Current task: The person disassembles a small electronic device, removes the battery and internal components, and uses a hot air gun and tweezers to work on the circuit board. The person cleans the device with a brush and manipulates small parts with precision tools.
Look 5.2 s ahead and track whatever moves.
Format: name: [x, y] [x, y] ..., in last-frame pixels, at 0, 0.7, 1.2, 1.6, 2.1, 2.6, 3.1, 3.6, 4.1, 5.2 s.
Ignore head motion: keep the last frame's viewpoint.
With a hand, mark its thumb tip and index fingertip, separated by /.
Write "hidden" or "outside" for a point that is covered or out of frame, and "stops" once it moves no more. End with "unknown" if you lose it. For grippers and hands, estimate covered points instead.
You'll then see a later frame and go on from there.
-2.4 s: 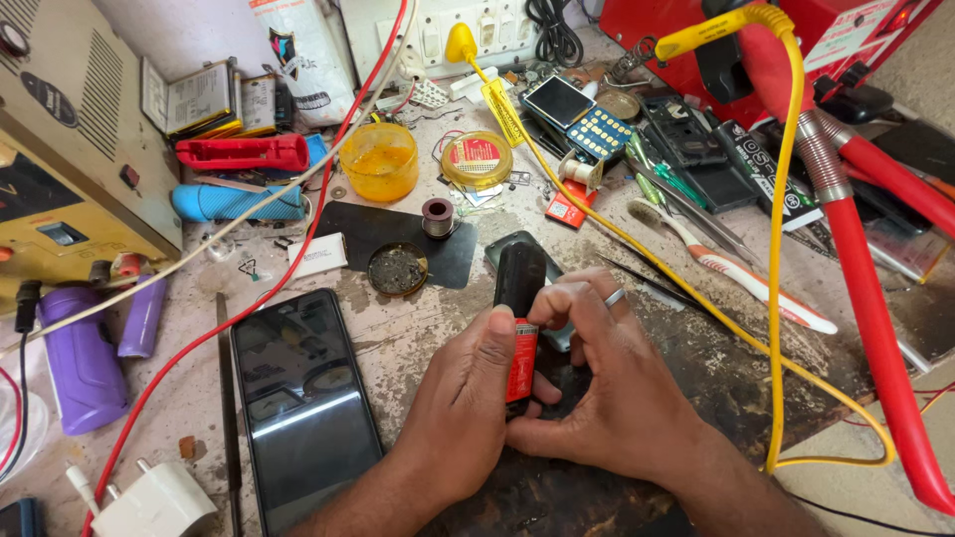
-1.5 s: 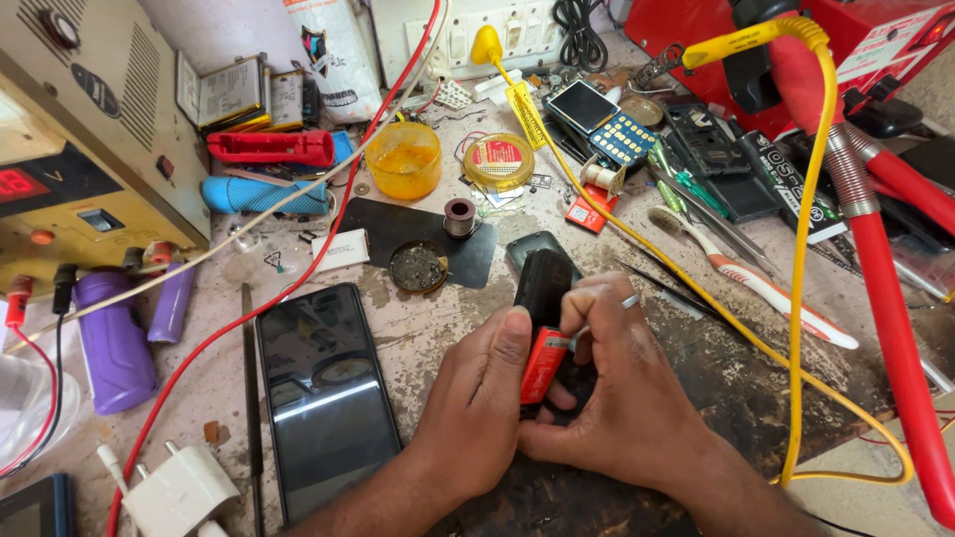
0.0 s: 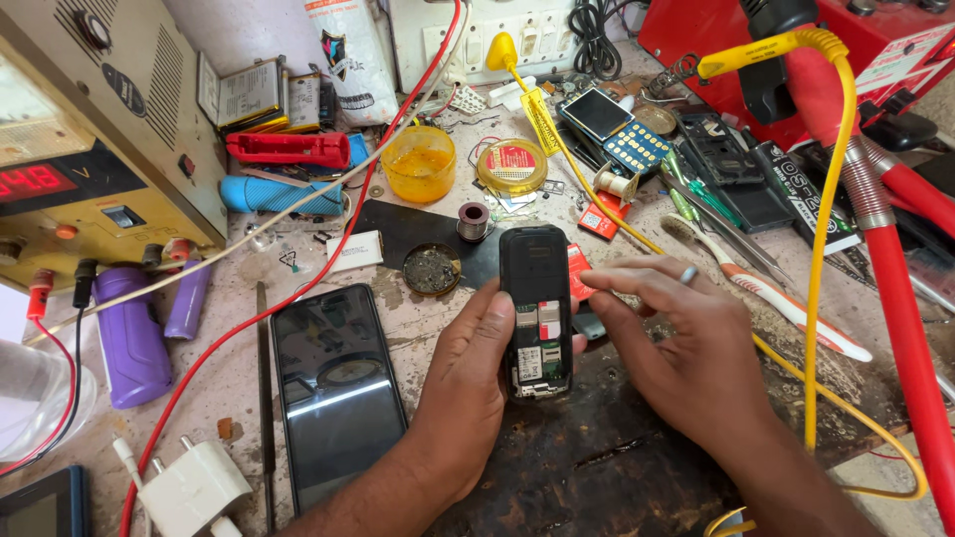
black keypad phone: [536, 312] [535, 315] [569, 311] [562, 308] [534, 305] [518, 298] [522, 303] [511, 302] [502, 292] [572, 343]
small red and white SIM card: [548, 319] [547, 324] [569, 344] [562, 340] [545, 320] [530, 329] [547, 316] [562, 305] [575, 295] [591, 276]
left hand: [501, 296]/[547, 281] [553, 340]/[536, 259] [565, 357]/[547, 241] [562, 352]/[543, 241] [553, 328]/[552, 271] [539, 336]/[514, 246] [528, 341]/[521, 248] [478, 284]/[518, 255] [482, 282]/[479, 219] [582, 380]/[546, 288]
right hand: [597, 306]/[591, 275] [585, 339]/[576, 304] [589, 326]/[582, 264] [578, 322]/[577, 262] [605, 323]/[561, 266] [584, 325]/[568, 278] [542, 362]/[538, 314] [550, 345]/[553, 331] [542, 320]/[570, 260] [694, 185]/[692, 179]

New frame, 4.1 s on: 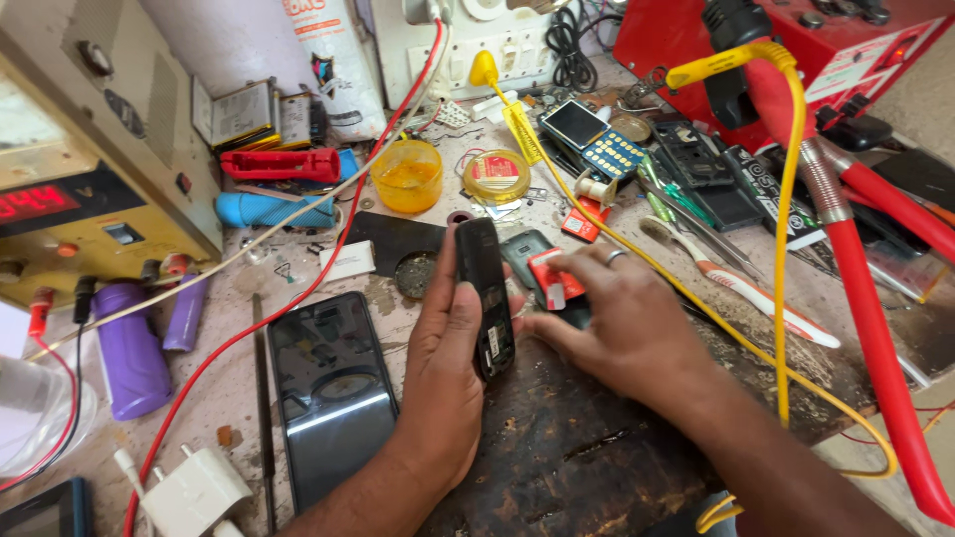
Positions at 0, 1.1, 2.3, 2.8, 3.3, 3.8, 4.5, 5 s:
black keypad phone: [485, 295] [554, 341] [564, 362] [556, 370] [556, 371] [554, 372] [555, 372] [548, 365]
green precision screwdriver: [658, 204] [654, 192] [683, 244] [636, 277] [620, 276] [609, 285] [618, 284] [645, 273]
left hand: [465, 286]/[462, 228] [565, 376]/[528, 290] [543, 405]/[558, 323] [537, 411]/[546, 334] [533, 414]/[545, 338] [532, 413]/[544, 338] [530, 416]/[547, 343] [524, 408]/[537, 331]
right hand: [526, 322]/[550, 264] [665, 189]/[663, 184] [670, 264]/[666, 240] [616, 318]/[665, 228] [587, 327]/[634, 240] [608, 322]/[624, 243] [619, 313]/[641, 234] [640, 298]/[703, 212]

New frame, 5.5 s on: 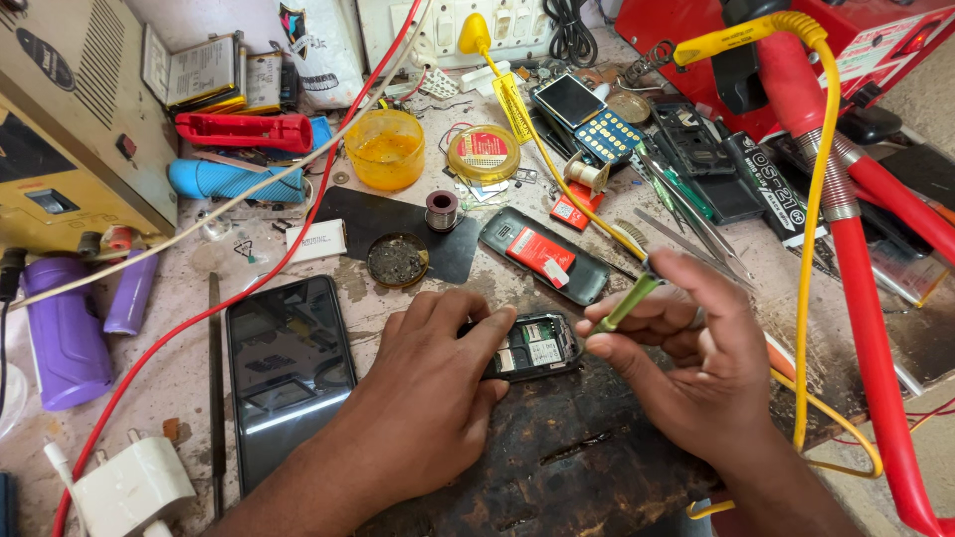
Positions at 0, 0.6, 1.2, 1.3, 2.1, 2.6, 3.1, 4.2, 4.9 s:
green precision screwdriver: [624, 307] [614, 306] [601, 312] [609, 309] [582, 326] [565, 333] [576, 324] [591, 310] [575, 312]
left hand: [496, 392]/[509, 311] [495, 391]/[507, 310] [500, 396]/[506, 313] [499, 398]/[505, 312] [529, 443]/[488, 258] [507, 400]/[490, 282] [512, 405]/[509, 295] [528, 413]/[511, 319] [527, 422]/[510, 327]
right hand: [605, 348]/[660, 261] [588, 346]/[646, 258] [601, 341]/[628, 255] [579, 357]/[633, 262] [579, 363]/[616, 271] [551, 374]/[575, 297] [559, 359]/[593, 281] [584, 343]/[632, 255] [547, 339]/[602, 272]

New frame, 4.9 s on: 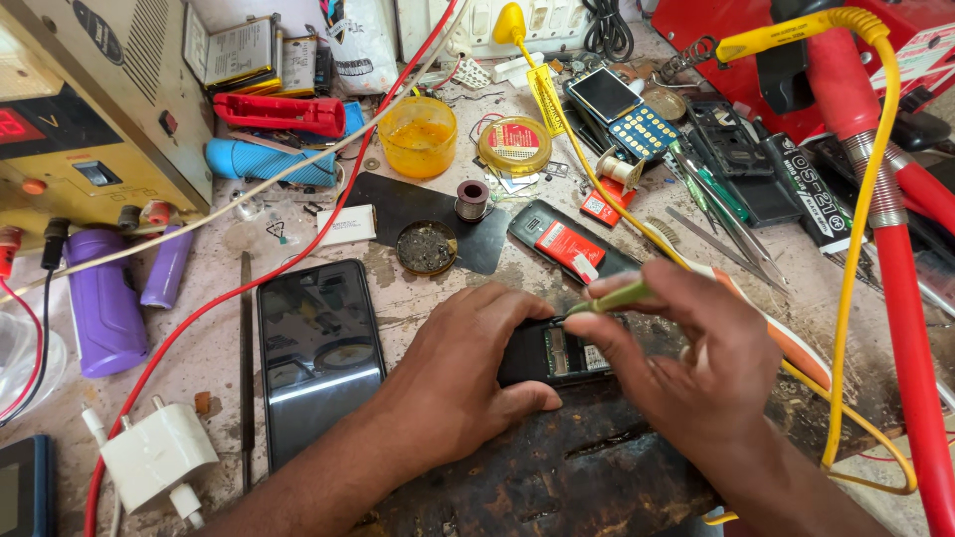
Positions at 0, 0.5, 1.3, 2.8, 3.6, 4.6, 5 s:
black keypad phone: [557, 352] [561, 355] [560, 352] [563, 354] [564, 352] [543, 313] [556, 301]
green precision screwdriver: [613, 300] [607, 288] [597, 286] [599, 287] [604, 276] [661, 241] [678, 238]
left hand: [556, 408]/[543, 314] [557, 409]/[547, 326] [553, 408]/[539, 323] [554, 406]/[545, 319] [558, 413]/[529, 248] [535, 360]/[536, 275] [487, 338]/[525, 302]
right hand: [582, 326]/[645, 259] [570, 325]/[643, 248] [565, 319]/[580, 282] [601, 304]/[633, 243] [605, 321]/[651, 232] [631, 274]/[741, 192] [645, 267]/[752, 187]

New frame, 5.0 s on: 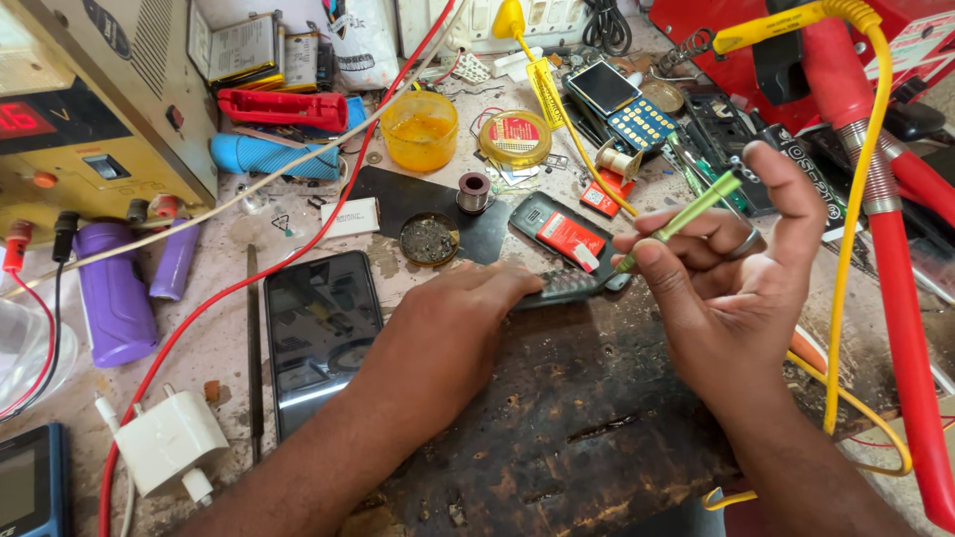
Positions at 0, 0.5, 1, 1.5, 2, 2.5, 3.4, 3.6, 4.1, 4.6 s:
black keypad phone: [555, 288] [547, 296] [548, 305] [502, 231] [486, 224] [487, 226] [495, 245] [494, 246] [527, 307] [531, 326]
green precision screwdriver: [677, 222] [679, 223] [690, 221] [622, 248] [568, 257] [533, 294] [583, 325] [560, 326] [674, 203] [664, 250]
left hand: [487, 325]/[524, 288] [522, 348]/[545, 295] [526, 358]/[548, 315] [486, 244]/[495, 216] [449, 212]/[471, 207] [447, 213]/[469, 208] [473, 230]/[484, 230] [480, 243]/[485, 227] [523, 300]/[518, 287] [528, 320]/[520, 304]
right hand: [644, 252]/[751, 170] [644, 248]/[748, 170] [657, 242]/[768, 161] [604, 264]/[605, 242] [563, 272]/[577, 256] [530, 307]/[538, 292] [557, 350]/[564, 327] [550, 337]/[556, 315] [662, 230]/[652, 199] [641, 266]/[739, 228]

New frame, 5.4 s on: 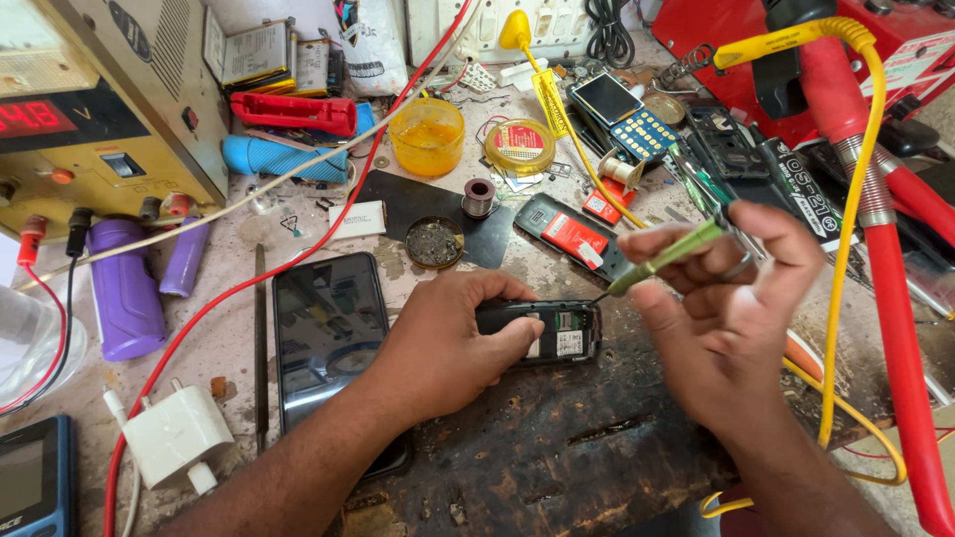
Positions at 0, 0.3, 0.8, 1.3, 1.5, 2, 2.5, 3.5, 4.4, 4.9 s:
black keypad phone: [539, 333] [542, 333] [546, 335] [553, 297] [557, 285] [537, 266] [478, 239] [540, 289] [528, 286] [543, 285]
green precision screwdriver: [664, 258] [677, 247] [680, 248] [690, 214] [675, 198] [684, 174] [601, 308] [696, 237] stops
left hand: [536, 330]/[529, 311] [537, 331]/[530, 307] [540, 335]/[534, 308] [542, 318]/[544, 283] [548, 315]/[546, 270] [540, 288]/[527, 241] [477, 228]/[462, 227] [515, 254]/[504, 227] [550, 301]/[485, 196] [582, 362]/[491, 190]
right hand: [639, 293]/[730, 222] [656, 272]/[759, 205] [646, 276]/[752, 205] [635, 260]/[768, 156] [628, 248]/[749, 142] [642, 219]/[753, 118] [576, 324]/[580, 306] [640, 320]/[627, 259] [593, 363]/[609, 316] [593, 370]/[602, 316]

